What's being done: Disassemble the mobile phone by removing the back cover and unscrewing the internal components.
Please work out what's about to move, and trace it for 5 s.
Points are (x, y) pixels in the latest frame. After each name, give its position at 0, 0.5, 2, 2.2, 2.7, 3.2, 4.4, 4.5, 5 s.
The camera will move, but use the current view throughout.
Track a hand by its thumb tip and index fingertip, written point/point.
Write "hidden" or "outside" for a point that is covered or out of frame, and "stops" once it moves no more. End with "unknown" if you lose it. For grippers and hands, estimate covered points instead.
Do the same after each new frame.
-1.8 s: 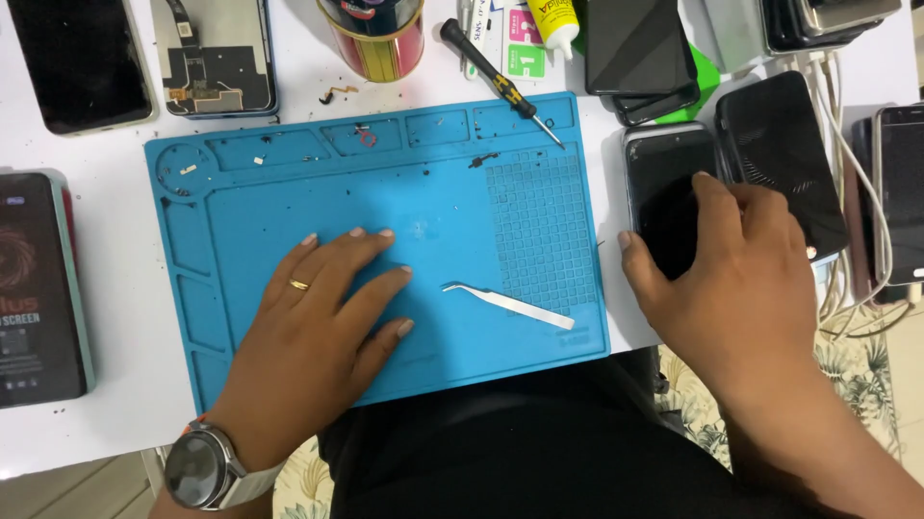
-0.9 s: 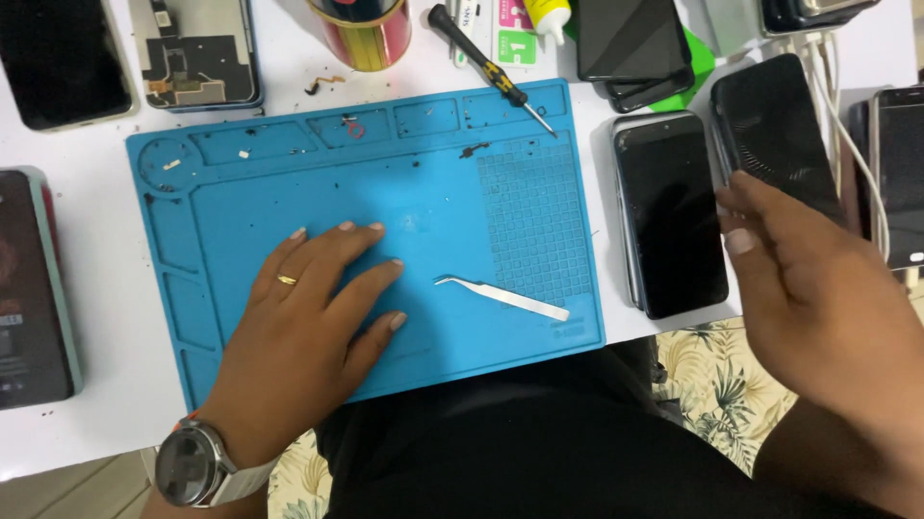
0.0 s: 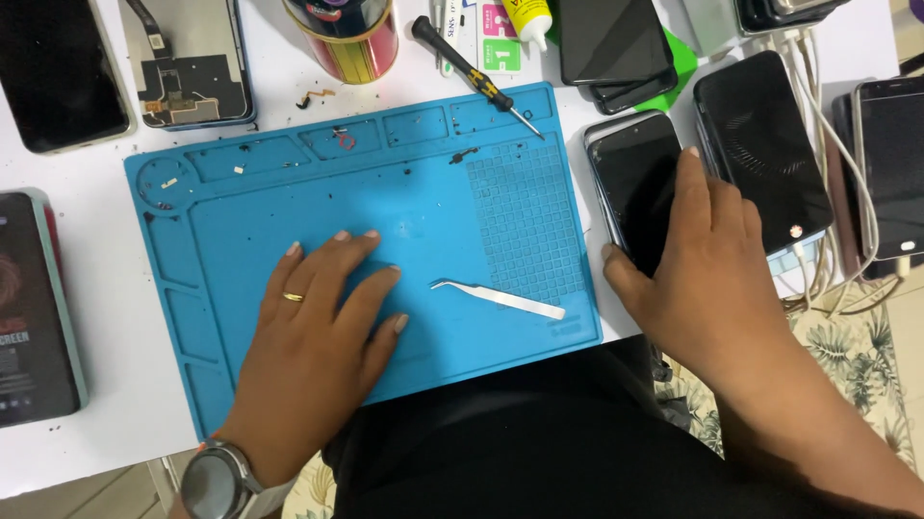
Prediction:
dark gray dual-camera phone: (609, 33) (609, 33) (587, 12) (601, 21) outside (629, 116) (396, 221) (397, 222) (391, 217)
black phone with blue edges: (647, 202) (645, 200) (654, 252) (654, 252) (654, 252) (654, 252) (640, 202) (639, 203) (676, 209)
left hand: (398, 315)/(392, 283) (401, 316)/(392, 284) (409, 312)/(401, 283) (406, 312)/(399, 282) (405, 312)/(397, 282) (408, 315)/(397, 280) (366, 178)/(383, 151) stops
right hand: (610, 257)/(689, 153) (610, 254)/(688, 151) (539, 82)/outside (576, 82)/(614, 16) (690, 51)/outside (747, 158)/(739, 81) (604, 250)/(682, 146) (607, 248)/(688, 143) (640, 239)/(731, 144)

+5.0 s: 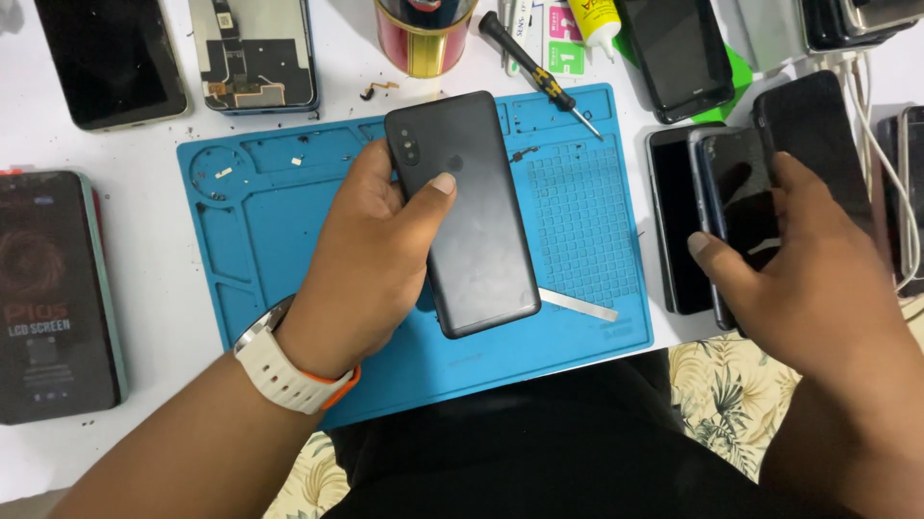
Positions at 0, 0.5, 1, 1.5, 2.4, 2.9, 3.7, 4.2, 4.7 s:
dark gray dual-camera phone: (463, 215) (464, 219) (463, 217) (456, 216) (460, 179) (482, 208) (515, 226) (499, 208) (489, 205)
black phone with blue edges: (745, 219) (708, 224) (720, 227) (720, 227) (720, 227) (720, 227) hidden hidden hidden
black phone with smudged screen: (676, 48) (676, 48) (676, 48) (666, 19) (533, 217) (559, 228) (727, 211) (717, 219) (721, 209)
left hand: (445, 176)/(454, 148) (447, 178)/(455, 143) (446, 175)/(454, 141) (438, 172)/(448, 139) (483, 223)/(491, 138) (496, 218)/(496, 154) (490, 210)/(488, 156) (471, 193)/(471, 137) (460, 192)/(463, 134)
right hand: (696, 247)/(790, 158) (660, 248)/(755, 167) (680, 189)/(751, 91) (654, 68)/outside (519, 316)/(577, 188) (550, 313)/(617, 181) (679, 269)/(800, 163) (662, 273)/(777, 173) (665, 287)/(771, 173)

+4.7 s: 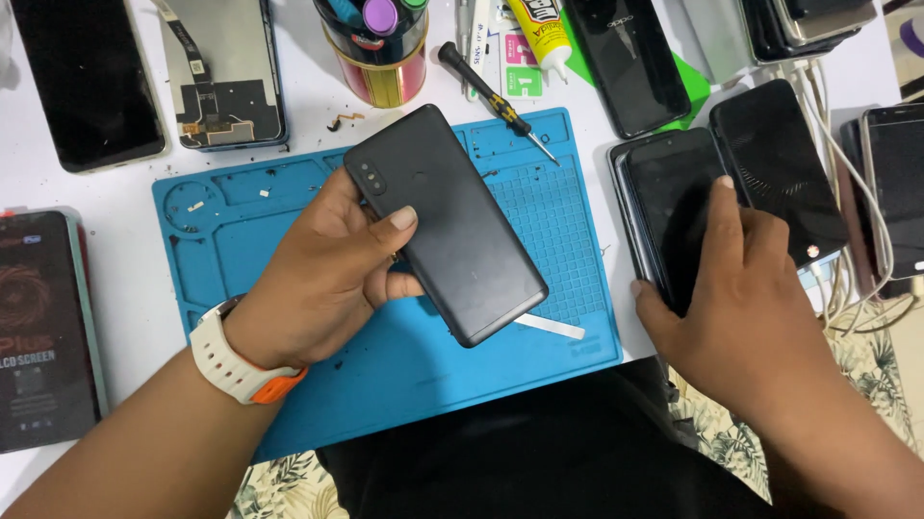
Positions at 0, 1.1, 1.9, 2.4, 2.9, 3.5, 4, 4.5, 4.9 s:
dark gray dual-camera phone: (446, 225) (442, 219) (458, 235) (462, 233) (461, 232) (454, 233) (436, 242) (415, 237) (415, 241)
curved metal tweezers: (533, 321) (533, 321) (533, 321) (533, 321) (533, 321) (533, 321) (533, 321) (529, 258) (496, 258)
left hand: (413, 214)/(421, 158) (410, 211)/(415, 157) (424, 216)/(435, 170) (436, 237)/(450, 177) (437, 257)/(439, 156) (437, 248)/(439, 165) (429, 234)/(437, 165) (409, 217)/(413, 161) (397, 209)/(410, 159)
right hand: (636, 298)/(731, 182) (530, 339)/(551, 265) (530, 334)/(552, 253) (518, 335)/(521, 280) (523, 342)/(528, 282) (527, 339)/(543, 287) (531, 304)/(538, 288) (536, 263)/(541, 242) (448, 361)/(462, 242)

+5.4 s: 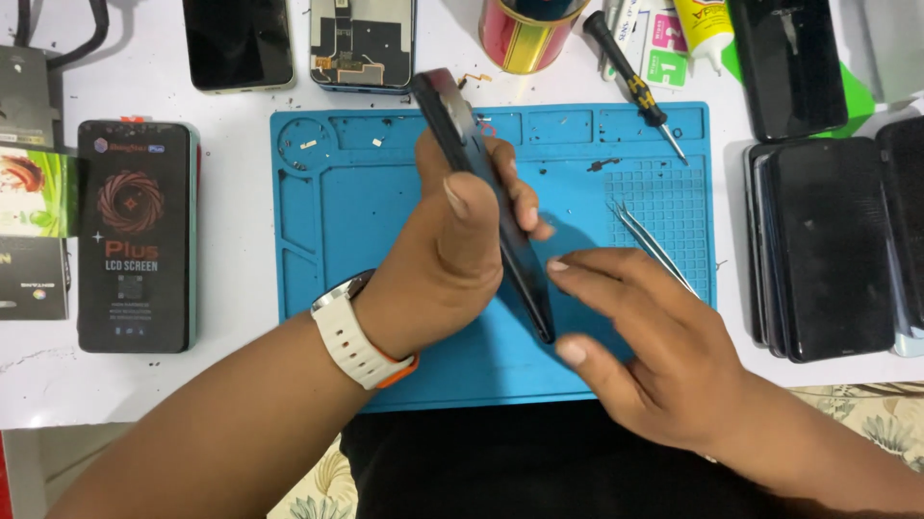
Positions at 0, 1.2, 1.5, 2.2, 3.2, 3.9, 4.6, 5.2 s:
dark gray dual-camera phone: (487, 206) (494, 177) (495, 183) (528, 206) (502, 184) (498, 181) (478, 168) (479, 165)
left hand: (462, 189)/(509, 139) (550, 163)/(466, 146) (566, 178)/(468, 156) (584, 202)/(493, 153) (573, 181)/(465, 138) (574, 189)/(453, 138) (548, 163)/(433, 127) (532, 146)/(436, 125)
right hand: (573, 344)/(555, 277) (575, 323)/(566, 268) (574, 320)/(568, 252) (566, 333)/(558, 259) (570, 308)/(562, 260) (575, 281)/(574, 249) (569, 281)/(567, 279) (586, 298)/(588, 307)

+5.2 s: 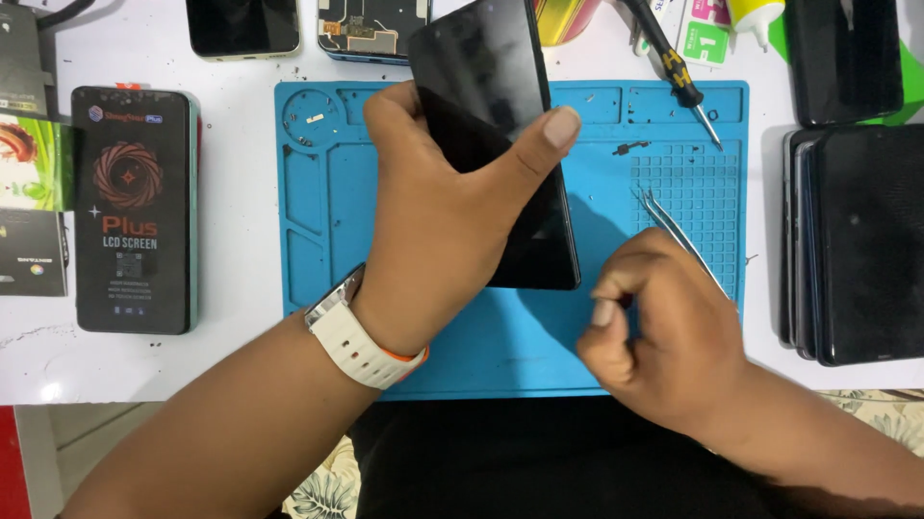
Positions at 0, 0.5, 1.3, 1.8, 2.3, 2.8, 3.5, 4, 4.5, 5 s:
dark gray dual-camera phone: (498, 144) (517, 154) (566, 192) (586, 213) (593, 219) (590, 224) (594, 221) (573, 230) (555, 243) (572, 245)
left hand: (560, 123)/(452, 99) (563, 126)/(473, 102) (624, 214)/(521, 122) (640, 241)/(546, 130) (620, 222)/(578, 124) (624, 232)/(590, 137) (643, 272)/(608, 192) (612, 287)/(585, 132) (568, 310)/(598, 145) (584, 305)/(611, 90)
right hand: (607, 292)/(607, 301) (603, 295)/(605, 239) (582, 326)/(591, 314) (625, 281)/(613, 284) (613, 280)/(658, 156) (623, 274)/(653, 163) (683, 217)/(669, 175) (671, 236)/(665, 196) (652, 265)/(632, 189) (657, 250)/(656, 176)

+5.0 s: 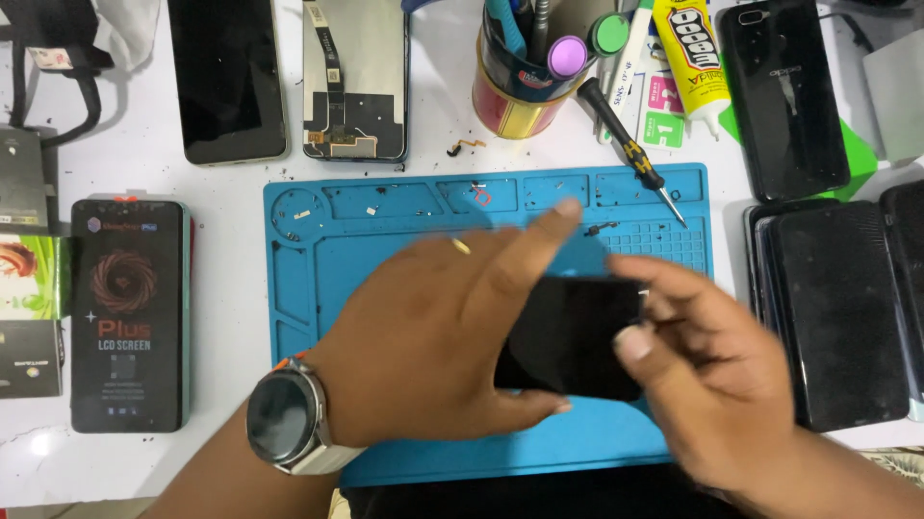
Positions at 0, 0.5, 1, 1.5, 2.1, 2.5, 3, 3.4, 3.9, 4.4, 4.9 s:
dark gray dual-camera phone: (549, 339) (540, 258) (504, 266) (498, 268) (504, 284) (535, 296) (539, 309) (555, 292) (568, 310) (574, 317) (555, 319)
left hand: (563, 399)/(571, 214) (462, 214)/(413, 160) (482, 227)/(428, 148) (499, 243)/(434, 138) (543, 278)/(451, 151) (566, 303)/(490, 163) (576, 333)/(508, 174) (581, 384)/(497, 149) (573, 395)/(537, 191) (563, 405)/(557, 203) (510, 391)/(570, 205)
right hand: (630, 339)/(625, 264) (621, 368)/(671, 304) (623, 379)/(616, 312) (615, 414)/(634, 305) (574, 416)/(584, 295) (583, 383)/(597, 275) (582, 368)/(567, 303) (577, 363)/(588, 305) (627, 322)/(658, 224) (647, 315)/(645, 256) (647, 333)/(641, 273)

